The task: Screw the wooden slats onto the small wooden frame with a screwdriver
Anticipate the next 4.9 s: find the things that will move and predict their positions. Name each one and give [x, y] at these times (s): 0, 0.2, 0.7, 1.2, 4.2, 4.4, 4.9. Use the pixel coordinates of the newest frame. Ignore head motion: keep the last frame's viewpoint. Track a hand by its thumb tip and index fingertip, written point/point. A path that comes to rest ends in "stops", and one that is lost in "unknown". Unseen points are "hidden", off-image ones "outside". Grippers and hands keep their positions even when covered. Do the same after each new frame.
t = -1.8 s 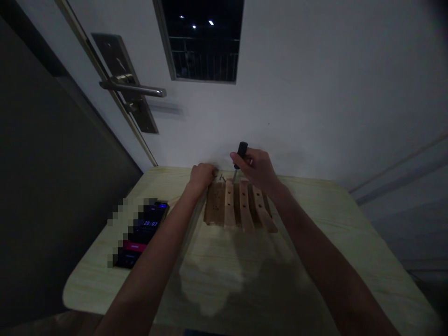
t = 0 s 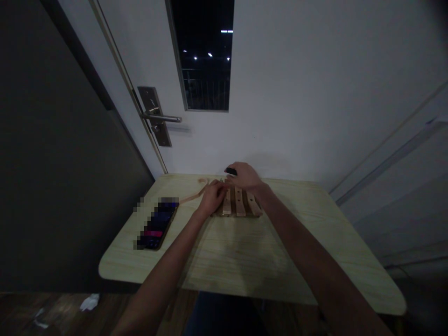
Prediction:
right hand: [229, 177]/[227, 172] [228, 182]/[227, 179] [227, 180]/[226, 178] [226, 169]/[228, 172] [224, 173]/[224, 167] [228, 174]/[225, 163] [232, 172]/[224, 163]

